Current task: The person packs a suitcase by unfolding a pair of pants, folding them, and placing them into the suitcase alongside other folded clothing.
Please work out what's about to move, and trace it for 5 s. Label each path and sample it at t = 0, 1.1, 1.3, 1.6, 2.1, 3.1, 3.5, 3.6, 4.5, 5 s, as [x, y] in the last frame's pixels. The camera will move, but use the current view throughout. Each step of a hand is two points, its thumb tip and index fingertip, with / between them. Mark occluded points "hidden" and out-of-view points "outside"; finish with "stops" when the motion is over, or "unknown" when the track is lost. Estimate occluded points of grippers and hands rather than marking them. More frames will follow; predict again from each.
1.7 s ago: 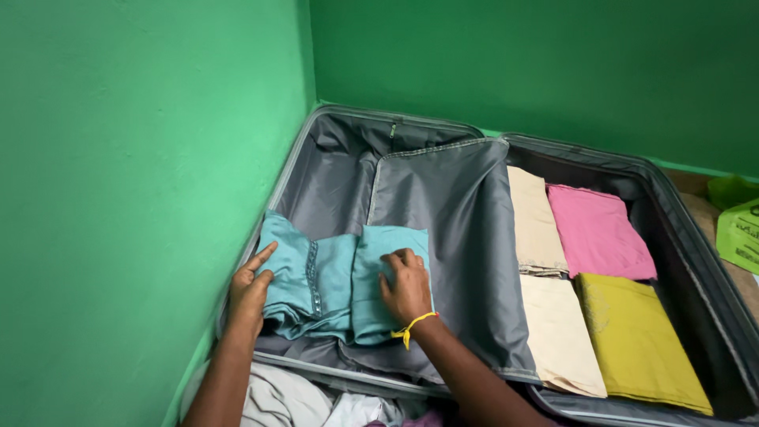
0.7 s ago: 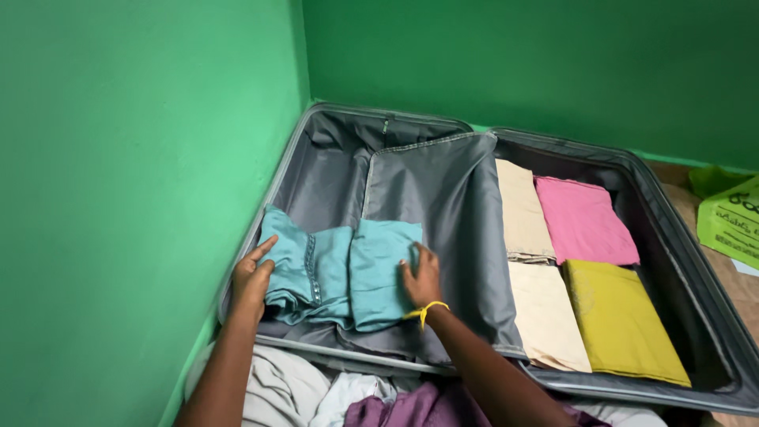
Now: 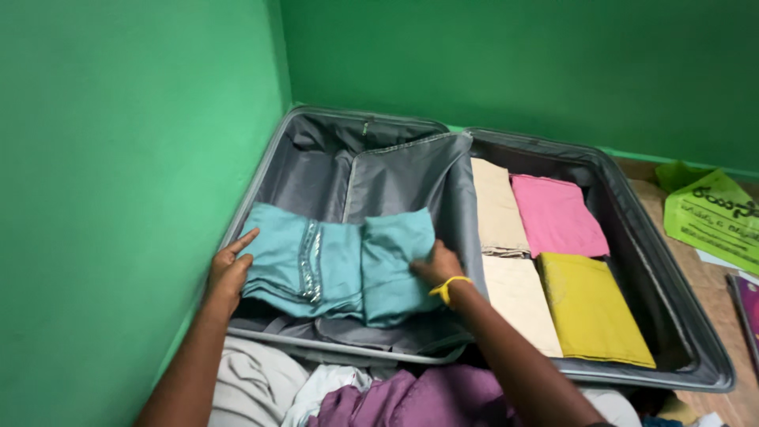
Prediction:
left hand: [253, 261]/[259, 231] [268, 269]/[268, 240] [274, 267]/[269, 239] [278, 266]/[271, 239] [281, 267]/[273, 239] [282, 275]/[278, 247] stops
right hand: [413, 265]/[434, 244] [382, 288]/[389, 257] [384, 288]/[390, 258] [375, 298]/[384, 258] [372, 305]/[386, 260] [371, 302]/[385, 258] [371, 290]/[382, 251] [370, 294]/[380, 255] [372, 261]/[380, 232] [363, 298]/[373, 257]

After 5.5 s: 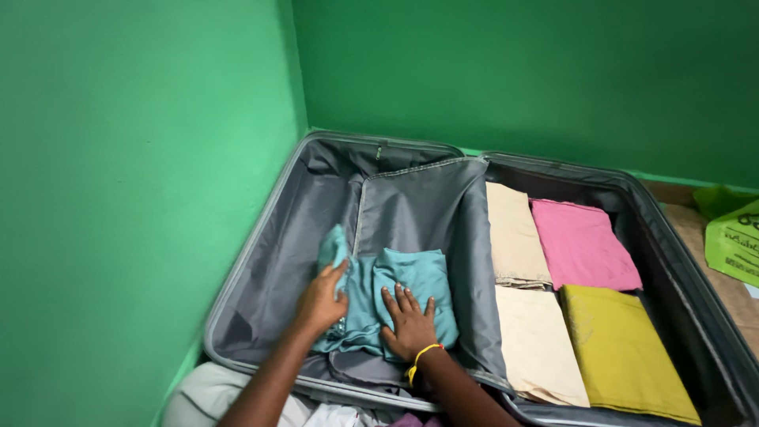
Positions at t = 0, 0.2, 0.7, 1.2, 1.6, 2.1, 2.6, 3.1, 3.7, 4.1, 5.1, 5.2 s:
teal pants with sequin trim: [379, 299] [384, 298] [385, 297] [375, 299] [364, 299] stops
left hand: [340, 293]/[343, 259] [366, 303]/[367, 267] [374, 319]/[377, 281] [298, 288]/[297, 260] [295, 302]/[286, 280] [339, 300]/[320, 266] [356, 296]/[343, 263] [351, 301]/[348, 268] [356, 296]/[353, 264] [358, 296]/[356, 266] [378, 298]/[363, 274] [378, 299]/[364, 274]
right hand: [385, 330]/[385, 288] [385, 330]/[386, 288] [386, 328]/[388, 287] [387, 327]/[389, 286] [388, 327]/[389, 286] [390, 327]/[391, 285] [387, 325]/[389, 284] [395, 297]/[396, 272] [375, 304]/[377, 272] [367, 317]/[374, 280] [360, 327]/[374, 285] [362, 327]/[374, 286]

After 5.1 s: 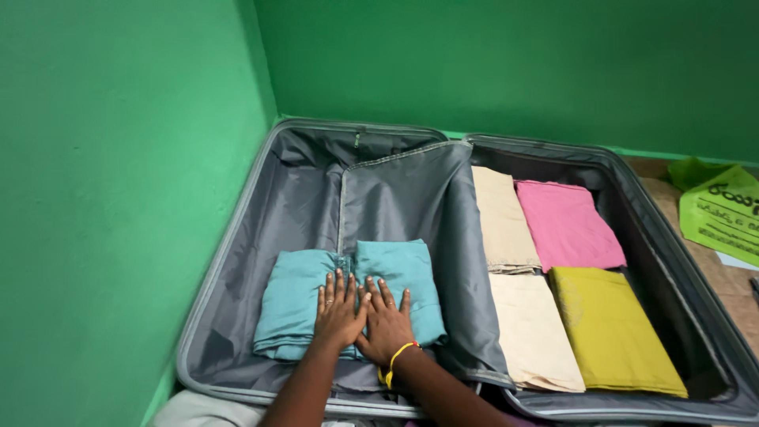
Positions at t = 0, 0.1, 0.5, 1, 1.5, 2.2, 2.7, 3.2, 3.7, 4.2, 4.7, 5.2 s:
teal pants with sequin trim: [350, 299] [351, 298] [343, 300] [342, 301] [345, 300] [343, 294] [322, 298] [311, 295] [310, 301] [314, 302] [346, 278] [365, 288]
left hand: [368, 298]/[350, 273] [368, 299]/[350, 273] [374, 311]/[357, 278] [362, 315]/[351, 287] [356, 319]/[352, 290] [343, 292]/[345, 283] [277, 289]/[285, 289] [258, 272]/[279, 290] [285, 286]/[278, 301] [294, 292]/[270, 261] [326, 271]/[323, 241] [353, 310]/[318, 269]
right hand: [351, 332]/[363, 285] [353, 331]/[363, 287] [407, 290]/[424, 257] [401, 301]/[431, 262] [402, 289]/[410, 281] [382, 279]/[400, 240] [329, 277]/[347, 219] [270, 295]/[303, 237] [294, 275]/[302, 263] [354, 317]/[360, 292] [395, 297]/[370, 300] [393, 291]/[388, 290]

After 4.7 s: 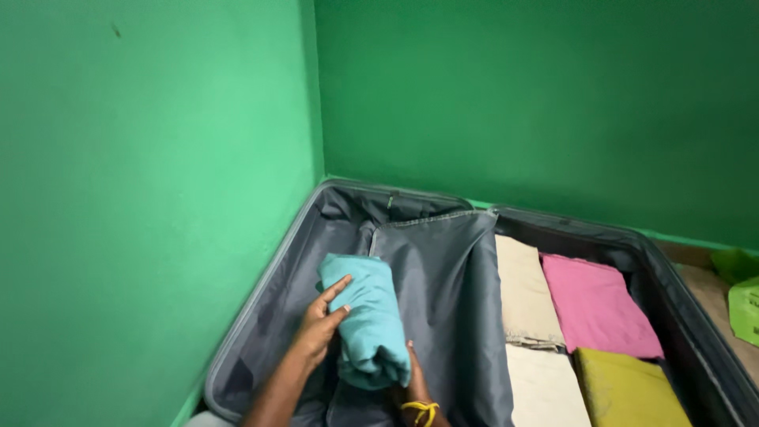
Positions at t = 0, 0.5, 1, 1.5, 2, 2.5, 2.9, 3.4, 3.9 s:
teal pants with sequin trim: [366, 318] [384, 330] [383, 331] [360, 352] [359, 351] [360, 338] [355, 328] [369, 335] [370, 336]
left hand: [350, 308]/[350, 279] [370, 350]/[342, 305] [312, 311]/[324, 314] [313, 302]/[330, 325] [326, 338]/[321, 324] [324, 334]/[320, 320] [320, 331]/[317, 316] [340, 369]/[335, 329] [319, 321]/[304, 319]
right hand: [412, 343]/[387, 344] [410, 337]/[406, 335] [412, 342]/[401, 338] [399, 353]/[388, 349] [397, 340]/[384, 343] [436, 329]/[391, 339] [444, 325]/[389, 330] [392, 345]/[404, 335] [396, 350]/[406, 338]

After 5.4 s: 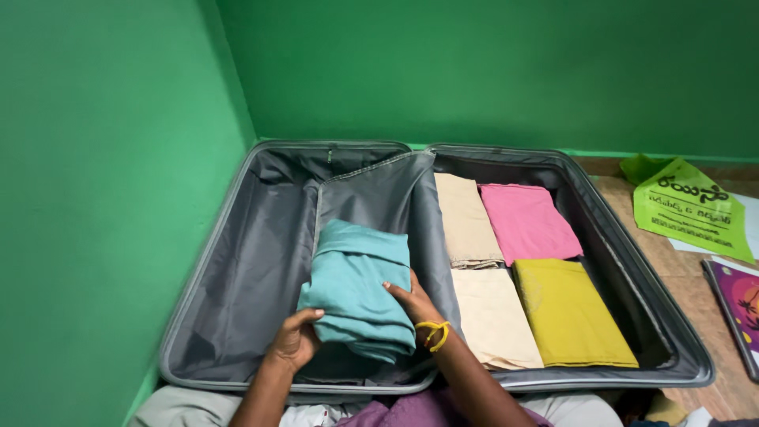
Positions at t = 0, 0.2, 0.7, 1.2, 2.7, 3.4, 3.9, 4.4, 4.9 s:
teal pants with sequin trim: [359, 288] [358, 289] [350, 314] [341, 315] [345, 321] [351, 314] [371, 295] [484, 277] [512, 289]
left hand: [317, 312]/[327, 297] [286, 298]/[316, 294] [321, 308]/[333, 314] [318, 313]/[331, 312] [330, 329]/[325, 317] [324, 316]/[325, 314] [343, 301]/[346, 296] [464, 287]/[457, 274] [484, 298]/[475, 280]
right hand: [384, 284]/[393, 265] [386, 290]/[393, 265] [372, 306]/[377, 273] [380, 296]/[378, 292] [369, 314]/[369, 281] [374, 304]/[377, 280] [400, 282]/[398, 271] [519, 265]/[509, 256] [539, 281]/[537, 275]

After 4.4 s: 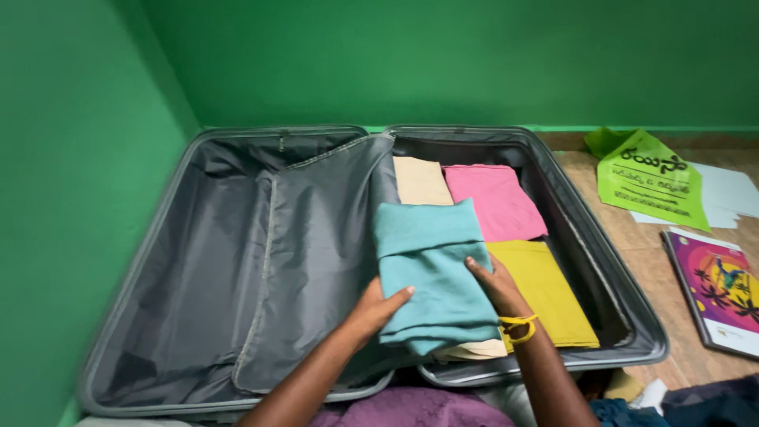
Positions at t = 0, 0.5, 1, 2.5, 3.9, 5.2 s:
teal pants with sequin trim: [433, 275] [468, 283] [460, 294] [457, 288] [454, 288] [462, 290]
left hand: [410, 288]/[406, 273] [439, 295]/[432, 276] [443, 302]/[410, 270] [467, 350]/[437, 276] [462, 348]/[445, 307] [477, 347]/[470, 304]
right hand: [467, 261]/[460, 251] [494, 274]/[494, 267] [483, 283]/[484, 278] [479, 286]/[492, 282] [424, 264]/[426, 252] [486, 250]/[485, 247]

